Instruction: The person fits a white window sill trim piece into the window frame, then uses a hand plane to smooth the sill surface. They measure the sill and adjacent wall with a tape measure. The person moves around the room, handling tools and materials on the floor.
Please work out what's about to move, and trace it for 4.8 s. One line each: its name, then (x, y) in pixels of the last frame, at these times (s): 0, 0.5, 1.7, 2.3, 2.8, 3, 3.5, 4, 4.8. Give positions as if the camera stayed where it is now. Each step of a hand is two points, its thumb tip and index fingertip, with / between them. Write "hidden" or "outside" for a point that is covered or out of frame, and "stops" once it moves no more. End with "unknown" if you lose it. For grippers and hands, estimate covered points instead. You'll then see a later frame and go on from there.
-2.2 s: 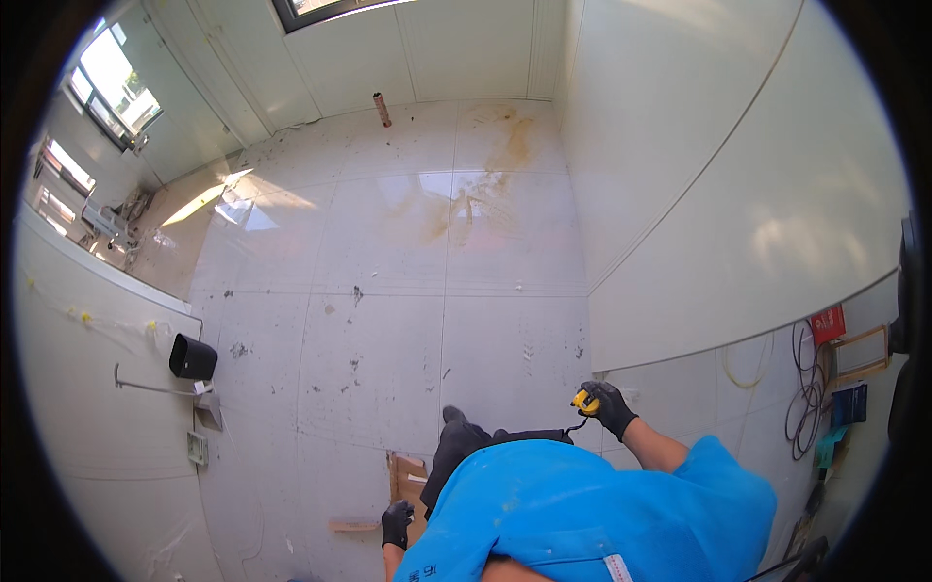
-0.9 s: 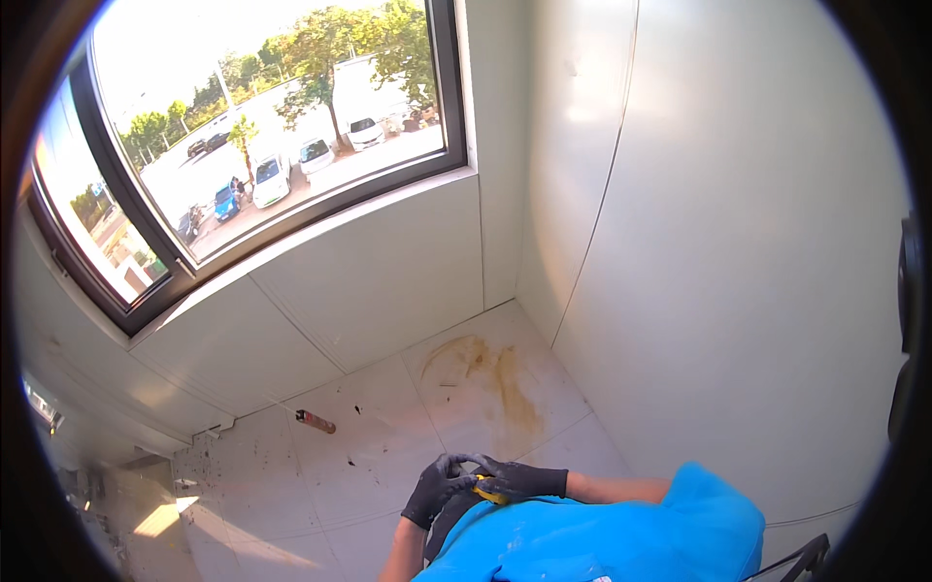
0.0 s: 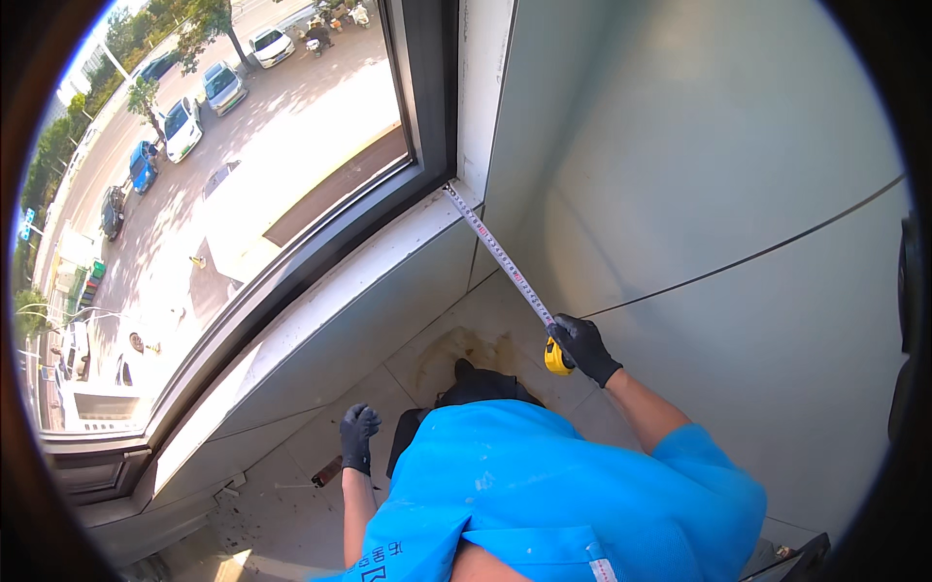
yellow tape measure: (558, 356) (560, 352) (586, 333) (469, 399) (566, 358) (568, 349) (561, 343) (562, 342) (363, 477)
left hand: (366, 405)/(366, 400) (364, 401)/(365, 397) (358, 412)/(361, 410) (394, 429)/(393, 417) (354, 468)/(357, 466) (360, 463)/(363, 460) (365, 464)/(369, 462) (369, 462)/(372, 460) (333, 472)/(336, 453)
right hand: (549, 325)/(552, 326) (556, 325)/(561, 321) (574, 308)/(577, 313) (464, 382)/(460, 380) (564, 325)/(566, 332) (564, 316)/(567, 322) (560, 313)/(564, 315) (560, 314)/(565, 316) (350, 469)/(342, 465)

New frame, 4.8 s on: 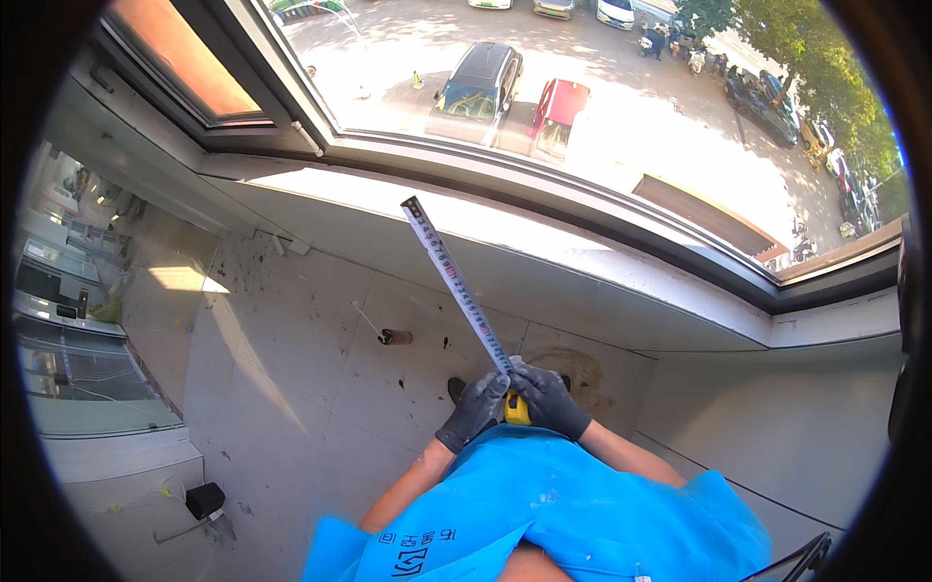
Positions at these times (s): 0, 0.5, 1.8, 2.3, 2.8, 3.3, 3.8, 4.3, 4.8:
yellow tape measure: (517, 409) (355, 382) (198, 274) (195, 273) (196, 272) (195, 273) (197, 273) (201, 314) (289, 349)
left hand: (503, 378)/(515, 364) (322, 346)/(342, 348) (197, 241)/(201, 244) (195, 240)/(198, 244) (195, 239)/(199, 245) (195, 241)/(200, 245) (196, 241)/(200, 244) (192, 281)/(199, 286) (281, 310)/(292, 316)
right hand: (512, 390)/(507, 379) (416, 342)/(407, 327) (390, 211)/(385, 194) (385, 216)/(380, 194) (382, 219)/(377, 195) (380, 219)/(377, 195) (379, 218)/(377, 194) (357, 213)/(363, 193) (332, 292)/(335, 267)

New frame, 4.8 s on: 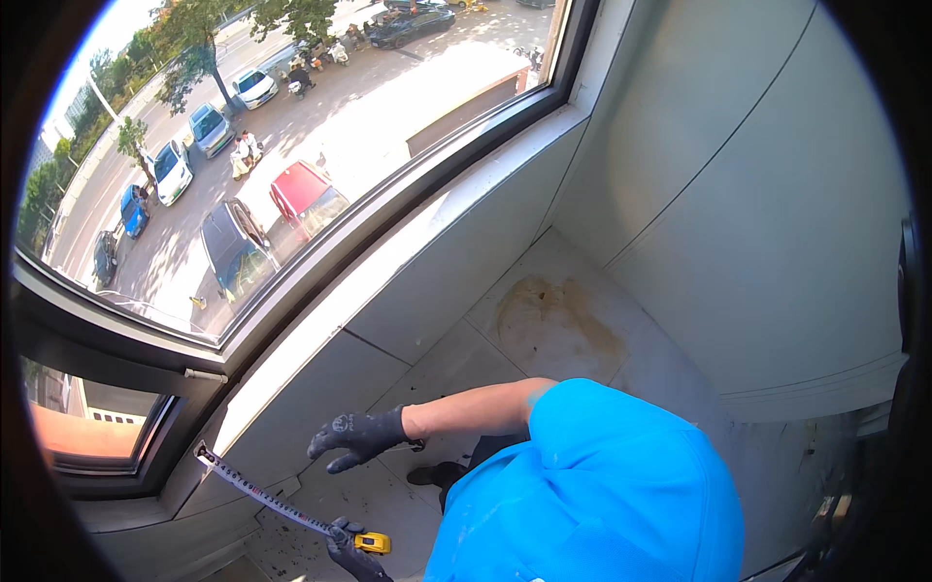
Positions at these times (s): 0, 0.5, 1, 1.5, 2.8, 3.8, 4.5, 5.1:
yellow tape measure: (371, 543) (510, 359) (650, 216) (734, 67) (753, 29) stops
left hand: (329, 529)/(341, 524) (496, 329)/(508, 325) (505, 219)/(503, 212) (471, 238)/(472, 225) (467, 244)/(470, 228) stops
right hand: (334, 472)/(313, 456) (492, 345)/(475, 323) (651, 191)/(646, 198) (732, 44)/(737, 48) (748, 10)/(752, 10) (759, 13)/(759, 10) (754, 11)/(756, 8) (751, 11)/(754, 11)

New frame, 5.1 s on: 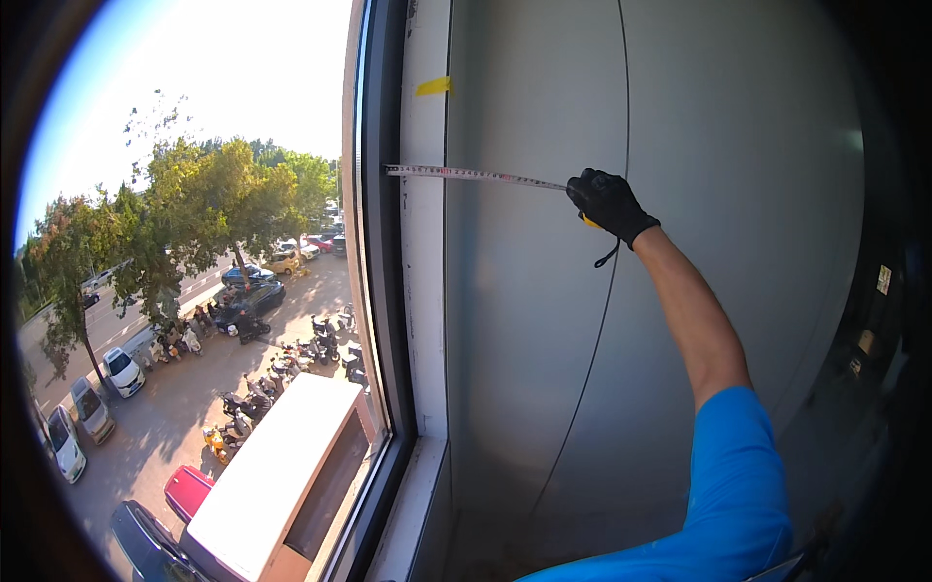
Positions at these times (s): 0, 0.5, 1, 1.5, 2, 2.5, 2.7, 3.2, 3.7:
yellow tape measure: (590, 220) (642, 422) outside outside outside outside (783, 568) (789, 558) (811, 529)
left hand: outside (383, 575)/(381, 570) (351, 552)/(353, 552) outside outside (727, 507)/(724, 511) (733, 528)/(729, 531) (755, 515)/(752, 517) (783, 494)/(778, 499)
right hand: (576, 195)/(579, 192) (635, 399)/(637, 394) outside outside outside outside (792, 559)/(792, 561) (797, 553)/(797, 554) (811, 525)/(812, 523)

